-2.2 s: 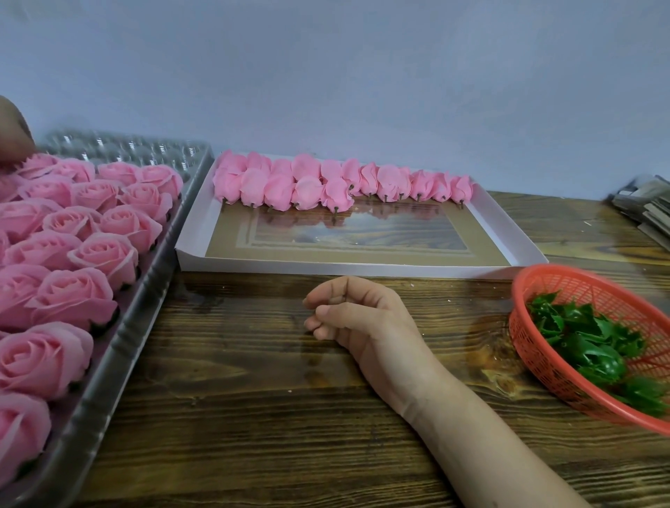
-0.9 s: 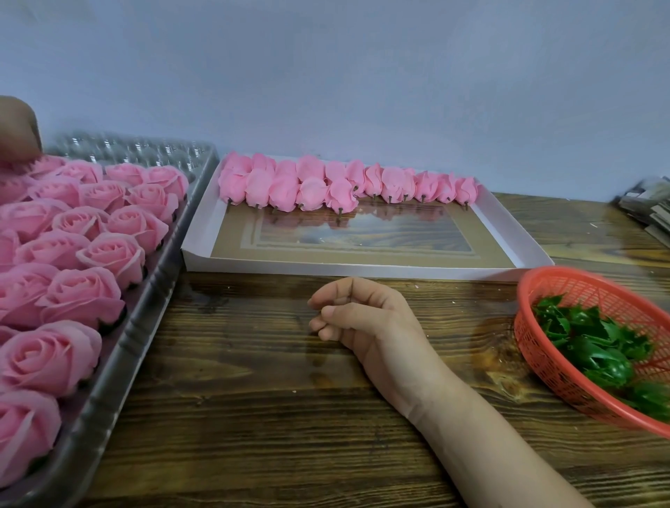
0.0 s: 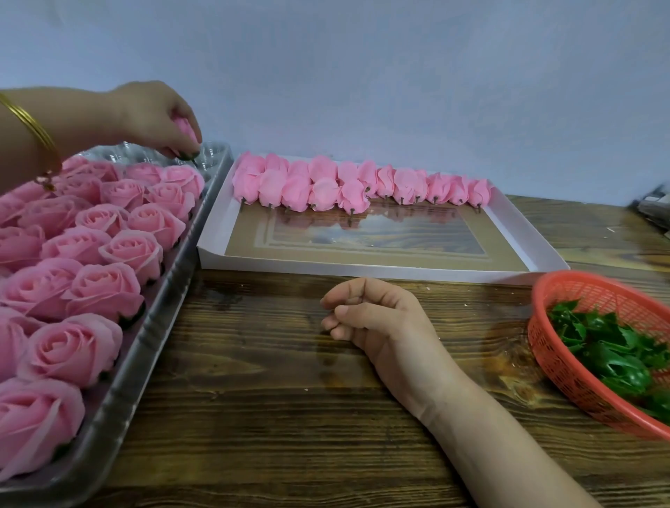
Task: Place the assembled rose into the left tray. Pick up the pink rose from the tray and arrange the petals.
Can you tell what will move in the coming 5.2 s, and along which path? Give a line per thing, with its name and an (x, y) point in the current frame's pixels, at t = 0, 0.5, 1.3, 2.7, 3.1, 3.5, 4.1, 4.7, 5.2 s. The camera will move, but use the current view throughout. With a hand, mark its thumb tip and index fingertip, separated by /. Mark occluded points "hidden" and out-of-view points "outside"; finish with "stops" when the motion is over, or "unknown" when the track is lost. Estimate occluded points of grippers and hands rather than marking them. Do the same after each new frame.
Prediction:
assembled pink rose: (185, 133) (202, 156) (205, 168) (190, 161) stops
left hand: (192, 152)/(197, 145) (209, 181)/(204, 169) (207, 191)/(202, 175) (342, 110)/(348, 115) (336, 177)/(343, 179) (310, 212)/(316, 218) (315, 218)/(318, 225) (316, 218)/(322, 226) (319, 217)/(324, 225)
right hand: (333, 319)/(322, 304) (334, 320)/(323, 305) (334, 320)/(323, 305) (336, 318)/(324, 303) (354, 294)/(350, 288) (387, 266)/(387, 267) (364, 200)/(374, 202) (341, 199)/(352, 196) (369, 205)/(376, 205)

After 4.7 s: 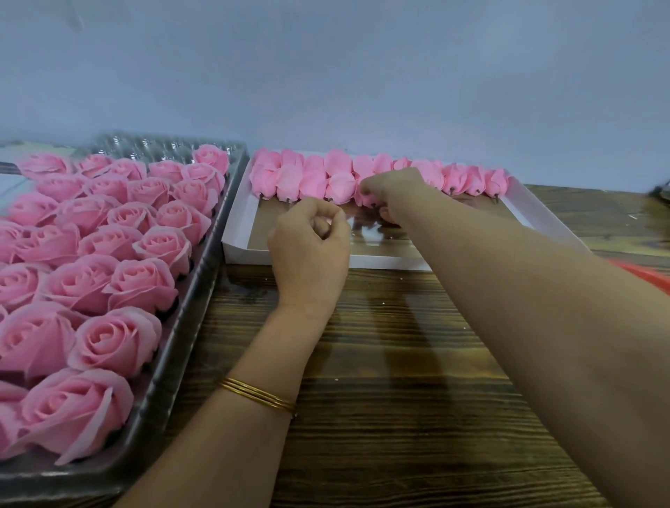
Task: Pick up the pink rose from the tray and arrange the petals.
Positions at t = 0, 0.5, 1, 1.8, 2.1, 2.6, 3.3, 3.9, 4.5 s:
pink rose bud: (365, 192) (386, 192) (421, 193) (458, 229) (454, 233) (452, 236) (439, 240) (441, 243) (427, 241)
left hand: (338, 211)/(345, 218) (341, 210)/(348, 217) (380, 216)/(374, 214) (408, 245)/(413, 227) (406, 231)/(406, 236) (390, 236)/(404, 242) (403, 227)/(410, 217) (428, 219)/(441, 234) (424, 234)/(435, 238)
right hand: (358, 192)/(369, 189) (387, 197)/(394, 197) (420, 192)/(433, 200) (451, 230)/(437, 231) (442, 234)/(433, 237) (433, 239)/(419, 239) (418, 248)/(410, 246) (410, 248)/(416, 253) (402, 254)/(406, 251)

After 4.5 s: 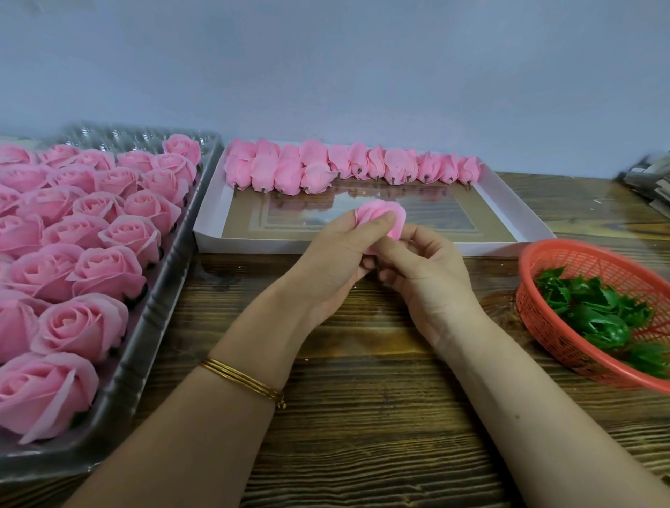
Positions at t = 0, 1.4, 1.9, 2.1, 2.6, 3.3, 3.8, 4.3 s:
pink rose bud: (380, 220) (356, 217) (371, 240) (371, 242) (352, 222) stops
left hand: (390, 218)/(401, 222) (392, 223)/(383, 231) (408, 248)/(393, 252) (400, 256)/(395, 260) (386, 218)/(371, 232) (396, 225)/(387, 234) (395, 214)/(381, 229) (393, 223)/(390, 236)
right hand: (369, 237)/(374, 234) (384, 235)/(370, 237) (377, 228)/(373, 226) (373, 232)/(373, 233) (373, 261)/(369, 236) (343, 268)/(347, 244) (346, 266)/(349, 247) (369, 259)/(356, 236)

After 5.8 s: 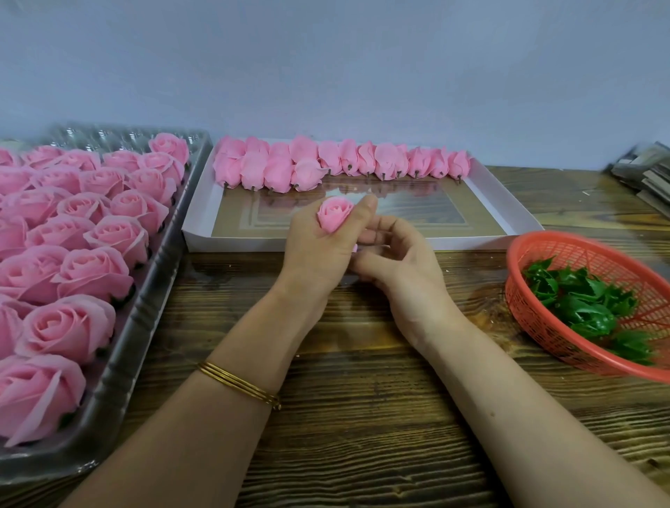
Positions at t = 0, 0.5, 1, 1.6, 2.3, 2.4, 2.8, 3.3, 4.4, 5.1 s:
pink rose bud: (335, 215) (339, 217) (339, 218) (343, 217) (348, 222) (353, 227) (357, 236) (357, 240) (337, 214) (335, 215)
left hand: (374, 200)/(364, 225) (386, 212)/(382, 229) (382, 209)/(382, 226) (383, 211)/(374, 228) (386, 222)/(384, 231) (390, 225)/(383, 239) (384, 237)/(372, 245) (385, 241)/(370, 252) (376, 202)/(357, 225) (378, 205)/(377, 223)
right hand: (342, 267)/(350, 232) (339, 261)/(338, 231) (334, 270)/(341, 238) (336, 269)/(335, 243) (375, 229)/(365, 222) (374, 216)/(372, 217) (364, 229)/(357, 225) (359, 233)/(356, 236) (336, 261)/(340, 231) (334, 264)/(342, 240)

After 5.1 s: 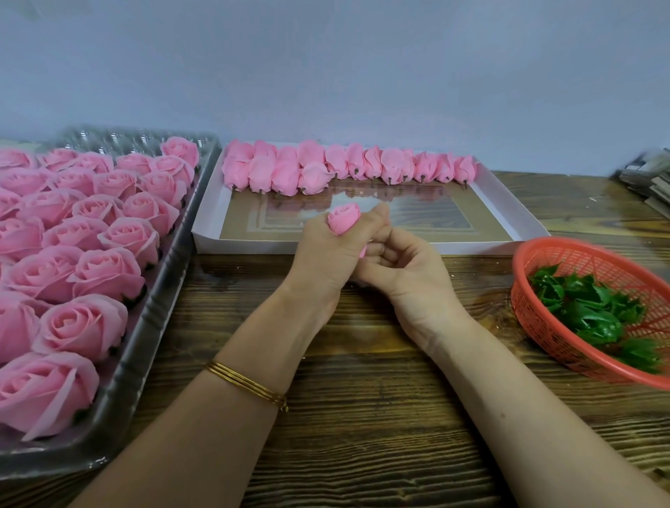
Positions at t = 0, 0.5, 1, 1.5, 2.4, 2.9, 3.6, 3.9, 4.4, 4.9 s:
pink rose bud: (342, 219) (342, 219) (349, 222) (364, 240) (364, 236) (349, 222) (340, 215) (335, 216) stops
left hand: (385, 210)/(384, 227) (386, 206)/(391, 228) (386, 219)/(389, 236) (386, 237)/(391, 248) (391, 230)/(385, 256) (385, 208)/(373, 233) (378, 203)/(374, 222) (370, 199)/(366, 229) (368, 202)/(363, 229) (369, 206)/(363, 230)
right hand: (341, 268)/(349, 244) (348, 265)/(341, 239) (364, 252)/(350, 242) (372, 226)/(372, 217) (373, 224)/(363, 234) (347, 269)/(352, 239) (361, 254)/(355, 240) (416, 217)/(418, 207) (544, 225)/(544, 221) (527, 266)/(557, 274)

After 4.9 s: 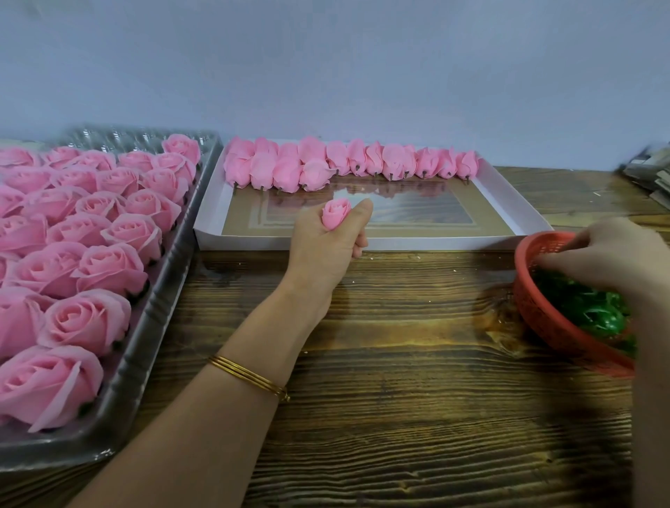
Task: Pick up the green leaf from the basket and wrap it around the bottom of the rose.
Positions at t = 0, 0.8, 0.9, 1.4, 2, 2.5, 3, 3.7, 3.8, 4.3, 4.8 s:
pink rose bud: (335, 214) (335, 214) (335, 215) (334, 214) (333, 214) (334, 213) (331, 213) (322, 209) (323, 210) (330, 210) (335, 211)
green leaf calyx: hidden hidden hidden (560, 257) (599, 228) (616, 200) (445, 203) (367, 255) (360, 259) (354, 255) (357, 254)
left hand: (370, 201)/(364, 225) (369, 202)/(364, 223) (370, 202)/(363, 224) (369, 202)/(363, 223) (369, 200)/(362, 221) (368, 201)/(365, 223) (363, 197)/(366, 230) (347, 184)/(353, 219) (347, 184)/(353, 219) (356, 185)/(367, 227) (360, 187)/(365, 228)
right hand: (530, 260)/(560, 268) (539, 264)/(541, 271) (541, 259)/(542, 266) (547, 242)/(559, 246) (567, 247)/(584, 230) (601, 215)/(605, 190) (433, 218)/(426, 206) (367, 268)/(356, 245) (362, 279)/(355, 250) (344, 276)/(358, 243) (339, 275)/(362, 245)

